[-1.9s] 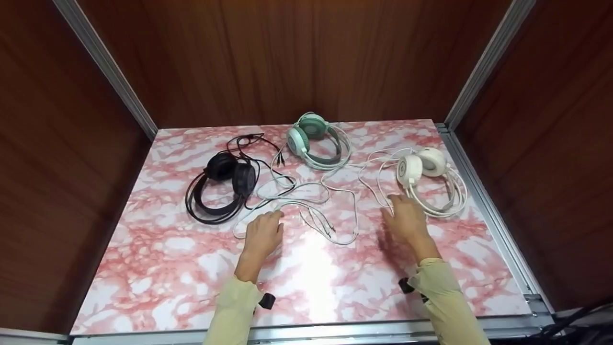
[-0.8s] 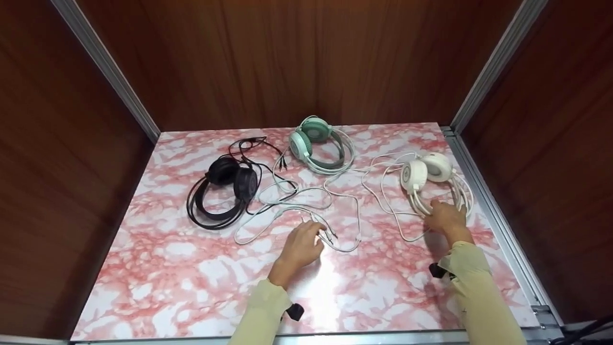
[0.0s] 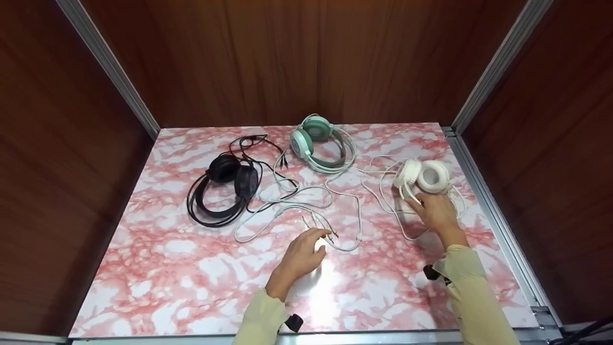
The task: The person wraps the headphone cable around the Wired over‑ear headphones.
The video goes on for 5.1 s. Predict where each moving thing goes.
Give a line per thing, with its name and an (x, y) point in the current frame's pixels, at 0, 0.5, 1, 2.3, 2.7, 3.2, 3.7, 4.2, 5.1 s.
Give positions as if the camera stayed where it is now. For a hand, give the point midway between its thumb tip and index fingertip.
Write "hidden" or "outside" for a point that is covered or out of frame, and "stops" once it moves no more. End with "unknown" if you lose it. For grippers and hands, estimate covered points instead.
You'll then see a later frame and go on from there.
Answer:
white over-ear headphones with cable: (426, 184) (413, 189) (403, 184) (374, 204) (372, 206) (372, 207) (369, 186) (363, 181) (358, 185)
left hand: (333, 236) (326, 236) (325, 236) (296, 196) (297, 191) (294, 185) (322, 208) (347, 219) (339, 222)
right hand: (418, 202) (407, 196) (417, 189) (407, 193) (406, 196) (415, 198) (419, 190) (409, 191) (401, 182)

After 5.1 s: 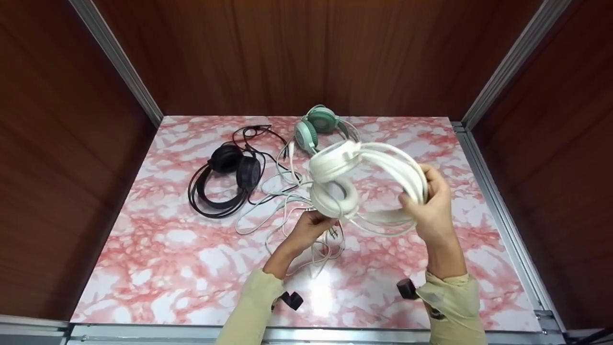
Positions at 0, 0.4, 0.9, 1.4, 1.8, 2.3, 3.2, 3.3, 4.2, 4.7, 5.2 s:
white over-ear headphones with cable: (362, 183) (367, 182) (370, 169) (377, 184) (359, 166) (350, 192) (355, 213) (351, 219) (369, 173) (359, 173) (359, 171)
left hand: (341, 219) (339, 213) (355, 214) (334, 219) (353, 235) unknown
right hand: (407, 181) (406, 189) (429, 184) (448, 177) (418, 179) (418, 187) (401, 189) (391, 194) (405, 165) (398, 166) (408, 168)

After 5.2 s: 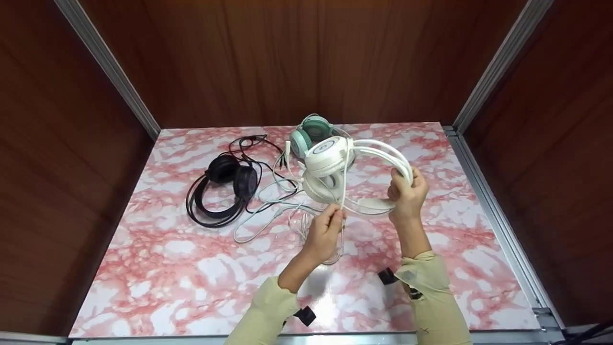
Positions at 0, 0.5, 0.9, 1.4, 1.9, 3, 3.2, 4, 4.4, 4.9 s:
white over-ear headphones with cable: (352, 175) (358, 168) (366, 166) (388, 169) (374, 221) (352, 184) (353, 174) (373, 151) (382, 149) (385, 159)
left hand: (349, 214) (341, 227) (336, 228) (324, 223) (310, 192) (327, 185) (340, 195) (347, 224) (339, 222) (333, 218)
right hand: (399, 171) (418, 173) (429, 174) (451, 169) (433, 182) (381, 166) (389, 162) (427, 158) (445, 164) (448, 163)

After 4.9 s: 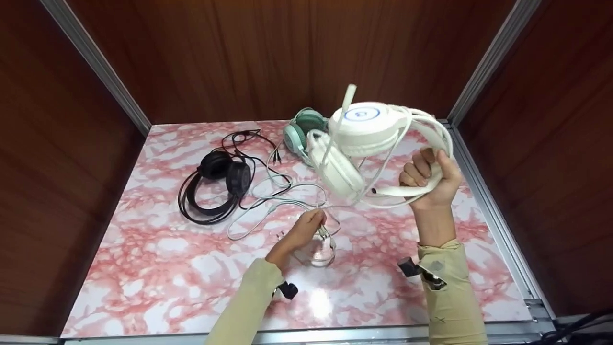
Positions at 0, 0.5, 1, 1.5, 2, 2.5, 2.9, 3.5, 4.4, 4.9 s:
white over-ear headphones with cable: (378, 153) (380, 219) (354, 236) (344, 200) (346, 195) (349, 183) (346, 179) (350, 176) (378, 167) (381, 152)
left hand: (326, 214) (315, 187) (302, 174) (301, 177) (313, 182) (325, 202) (318, 210) (281, 199) (284, 209) (320, 236)
right hand: (441, 158) (436, 175) (397, 193) (377, 178) (374, 180) (387, 171) (385, 172) (382, 184) (416, 179) (426, 173)

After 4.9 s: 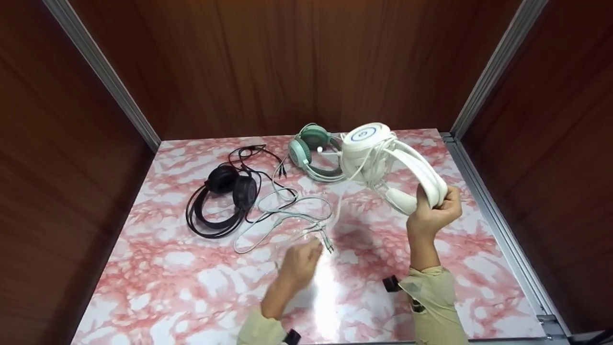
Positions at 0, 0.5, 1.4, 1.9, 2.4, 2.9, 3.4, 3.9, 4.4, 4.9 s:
white over-ear headphones with cable: (385, 165) (377, 166) (386, 236) (351, 243) (347, 242) (343, 210) (343, 201) (345, 202) (349, 205) (360, 205)
left hand: (326, 249) (340, 264) (304, 231) (301, 212) (305, 204) (312, 220) (347, 238) (342, 243) (336, 237) (339, 229)

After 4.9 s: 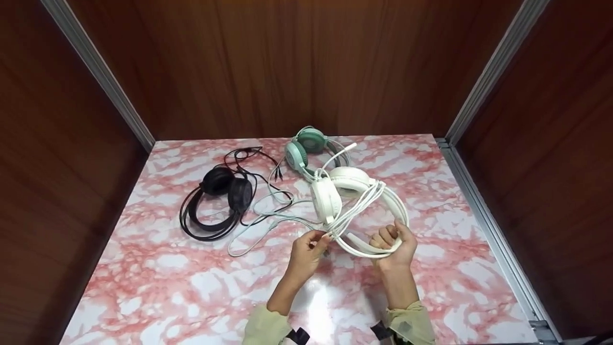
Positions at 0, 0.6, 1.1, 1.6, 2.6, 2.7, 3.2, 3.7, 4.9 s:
white over-ear headphones with cable: (356, 209) (397, 196) (413, 197) (412, 201) (410, 208) stops
mint green over-ear headphones with cable: (314, 152) (314, 152) (314, 152) (314, 152) (314, 152) (314, 152) (314, 152) (314, 152) (317, 169)
left hand: (335, 234) (326, 255) (322, 262) (320, 261) (318, 261) (318, 261) (318, 260) (314, 256) (307, 224)
right hand: (401, 225) (429, 210) (441, 211) (438, 212) (441, 227) (442, 228) (411, 229) (355, 195) (334, 193)

